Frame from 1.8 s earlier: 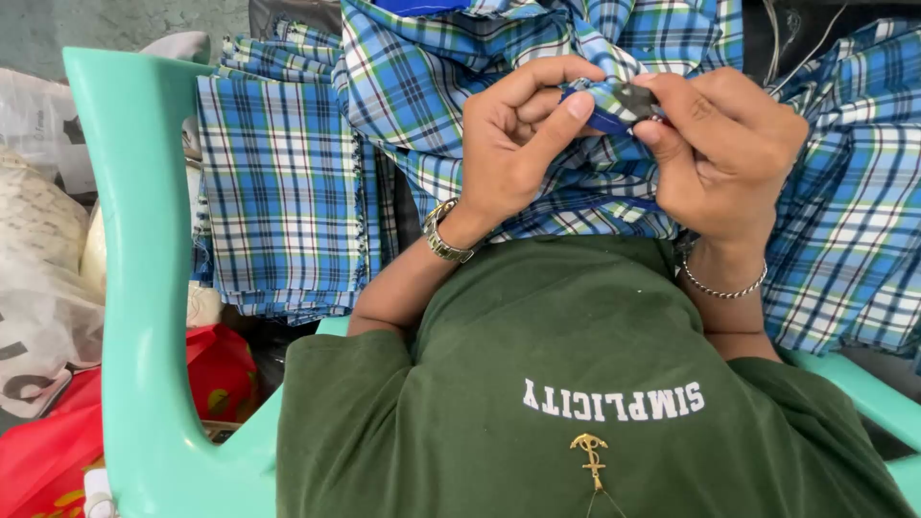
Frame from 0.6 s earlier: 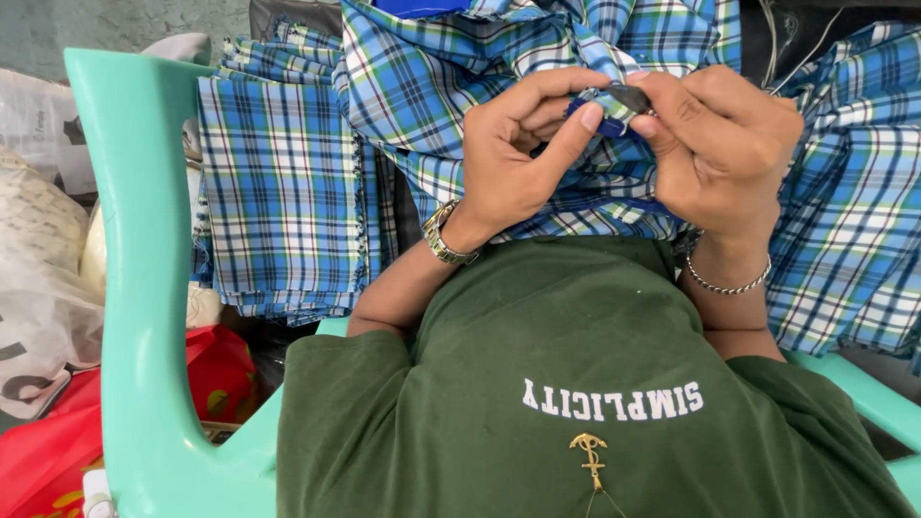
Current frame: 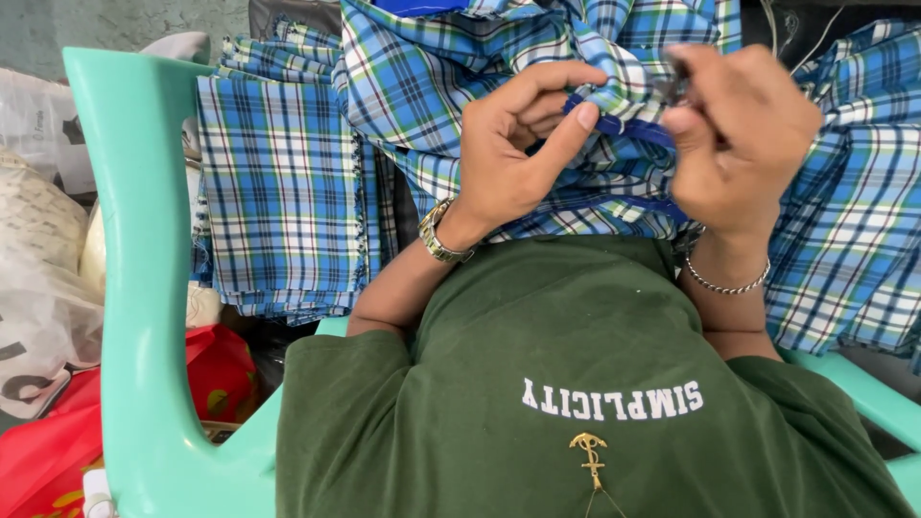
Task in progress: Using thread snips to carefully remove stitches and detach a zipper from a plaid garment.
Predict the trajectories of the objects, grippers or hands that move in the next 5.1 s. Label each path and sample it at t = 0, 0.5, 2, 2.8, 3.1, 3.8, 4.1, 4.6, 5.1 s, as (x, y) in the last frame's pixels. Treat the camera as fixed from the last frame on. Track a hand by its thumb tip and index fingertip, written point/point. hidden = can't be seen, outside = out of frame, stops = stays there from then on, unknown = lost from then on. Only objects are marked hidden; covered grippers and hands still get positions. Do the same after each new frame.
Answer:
red-handled thread snips: (682, 89) (834, 88) (674, 135) (642, 131) (642, 130) (635, 131) (638, 128) (638, 128) (652, 129)
left hand: (588, 110)/(601, 80) (557, 98)/(548, 42) (606, 118)/(584, 73) (613, 136)/(582, 94) (616, 139)/(582, 97) (620, 152)/(593, 106) (619, 150)/(592, 105) (621, 154)/(595, 113) (604, 129)/(598, 96)
right hand: (675, 123)/(666, 56) (789, 94)/(779, 105) (684, 144)/(654, 159) (648, 142)/(642, 175) (650, 136)/(639, 173) (650, 138)/(644, 171) (647, 137)/(640, 170) (646, 136)/(639, 169) (664, 137)/(651, 169)

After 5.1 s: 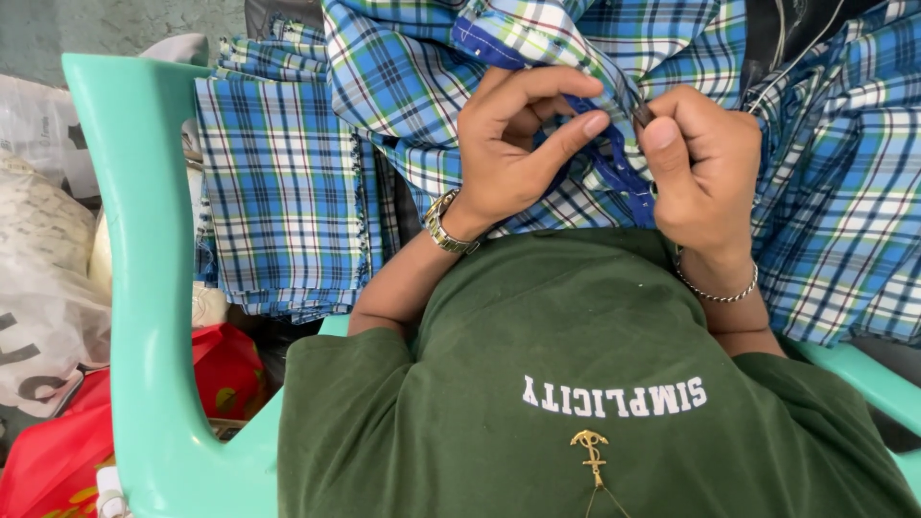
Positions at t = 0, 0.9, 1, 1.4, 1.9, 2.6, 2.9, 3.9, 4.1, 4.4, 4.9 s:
red-handled thread snips: (646, 119) (628, 116) (630, 117) (631, 113) (631, 113) (628, 112) (630, 111) (651, 124) (666, 124) (663, 122) (658, 126)
left hand: (596, 121)/(589, 87) (604, 136)/(589, 121) (606, 136)/(592, 123) (608, 136)/(594, 124) (606, 137)/(601, 125) (607, 136)/(606, 124) (590, 114)/(601, 104) (596, 125)/(576, 111) stops
right hand: (657, 128)/(647, 161) (639, 125)/(636, 156) (642, 129)/(639, 163) (643, 122)/(637, 163) (641, 123)/(634, 156) (638, 117)/(635, 162) (643, 113)/(638, 161) (635, 127)/(647, 158) (649, 133)/(657, 152) (644, 142)/(654, 96) (637, 136)/(644, 116)

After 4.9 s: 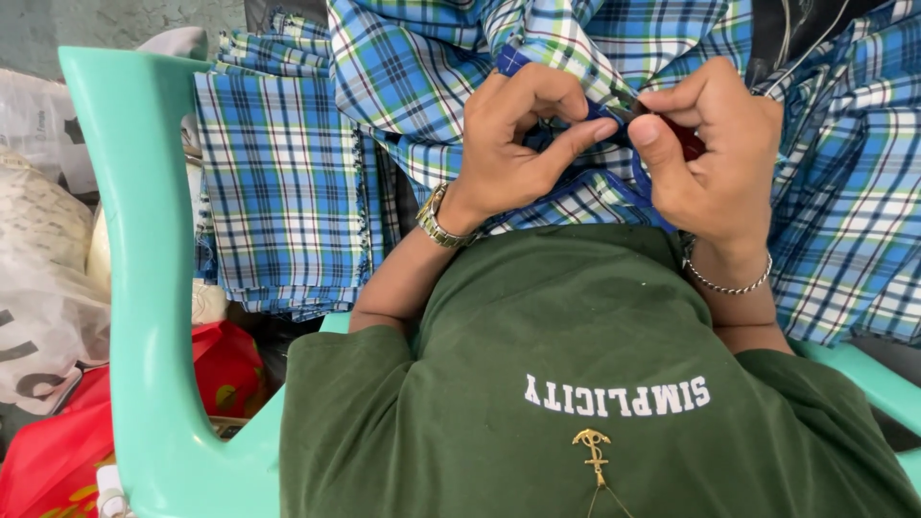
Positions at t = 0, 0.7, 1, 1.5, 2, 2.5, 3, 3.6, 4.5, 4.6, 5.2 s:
left hand: (606, 131)/(585, 116) (618, 136)/(589, 116) (620, 139)/(592, 119) (620, 144)/(592, 120) (620, 141)/(592, 121) (618, 140)/(590, 123) (619, 138)/(591, 124) (620, 137)/(589, 125) (622, 143)/(594, 130) stops
right hand: (644, 135)/(651, 115) (644, 126)/(654, 117) (645, 124)/(654, 118) (645, 119)/(653, 126) (657, 135)/(660, 121) (655, 141)/(662, 129) (655, 136)/(661, 133) (652, 142)/(659, 129) (647, 128)/(656, 131) (648, 131)/(653, 126) (639, 123)/(649, 124)

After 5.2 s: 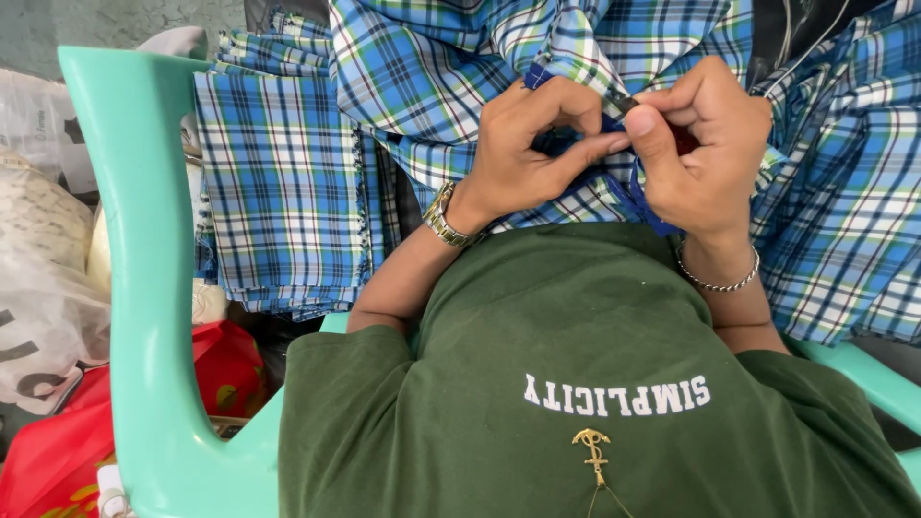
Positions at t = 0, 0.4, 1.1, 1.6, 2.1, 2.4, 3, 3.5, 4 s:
blue plaid garment with zipper: (576, 86) (575, 85) (575, 86) (574, 85) (575, 86) (575, 86) (575, 87) (567, 103) (558, 106)
red-handled thread snips: (653, 118) (653, 116) (652, 117) (652, 114) (650, 111) (651, 109) (651, 110) (644, 108) (633, 98)
left hand: (624, 144)/(598, 132) (621, 139)/(584, 140) (620, 137)/(580, 139) (621, 132)/(571, 144) (618, 131)/(569, 146) (623, 135)/(572, 146) (626, 136)/(569, 150) (530, 57)/(507, 8) (518, 89)/(532, 51)
right hand: (640, 122)/(650, 123) (636, 123)/(650, 120) (636, 120)/(647, 123) (629, 120)/(646, 111) (624, 117)/(643, 106) (630, 111)/(645, 112) (632, 111)/(647, 112) (622, 112)/(632, 91) (613, 116)/(627, 73)

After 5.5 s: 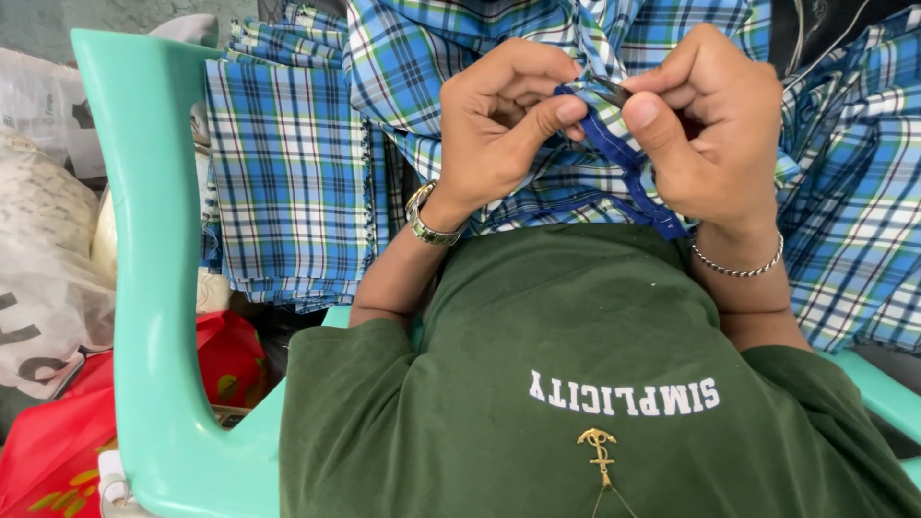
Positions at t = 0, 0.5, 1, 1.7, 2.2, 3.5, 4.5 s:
left hand: (575, 108)/(575, 80) (593, 117)/(574, 78) (594, 114)/(571, 79) (593, 110)/(573, 75) (594, 106)/(575, 74) (587, 98)/(562, 68) (576, 101)/(570, 78)
right hand: (642, 115)/(639, 99) (662, 102)/(642, 97) (643, 108)/(637, 103) (646, 98)/(636, 108) (645, 94)/(640, 110) (654, 96)/(640, 113) (644, 108)/(639, 96)

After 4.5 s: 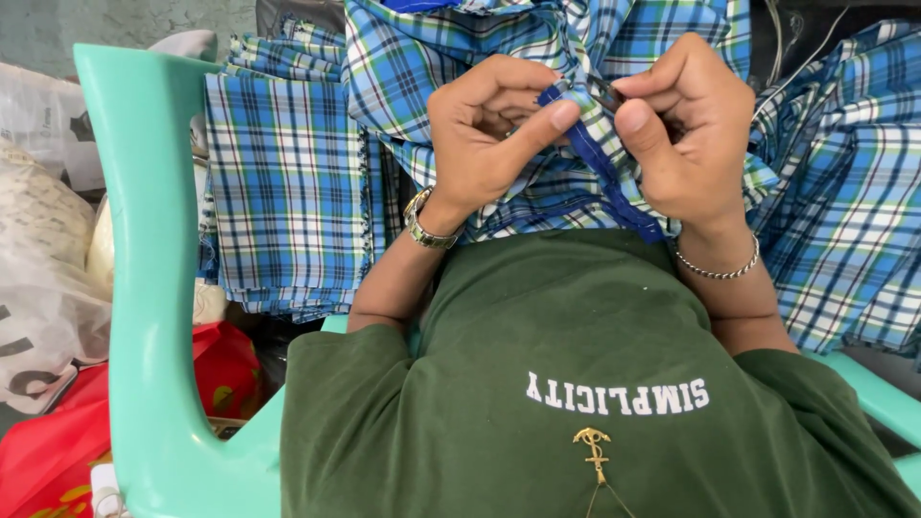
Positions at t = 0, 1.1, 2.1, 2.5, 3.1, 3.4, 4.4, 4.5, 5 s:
blue plaid garment with zipper: (580, 108) (566, 121) (564, 124) (565, 125) (577, 115) (594, 113) (622, 91) (617, 90) (594, 91)
red-handled thread snips: (619, 104) (623, 117) (616, 113) (618, 114) (744, 57) (773, 117) (745, 156) (743, 154) (784, 145)
left hand: (567, 109)/(561, 87) (555, 92)/(572, 102) (549, 92)/(573, 105) (555, 100)/(577, 105) (507, 34)/(531, 45) (397, 2)/outside (335, 21)/outside (312, 19)/outside (588, 107)/(494, 133)
right hand: (632, 115)/(627, 105) (601, 138)/(609, 102) (593, 130)/(606, 115) (590, 142)/(601, 103) (760, 98)/(710, 65) (708, 149)/(719, 100) (720, 128)/(727, 151) (733, 141)/(733, 170) (754, 153)/(767, 171)

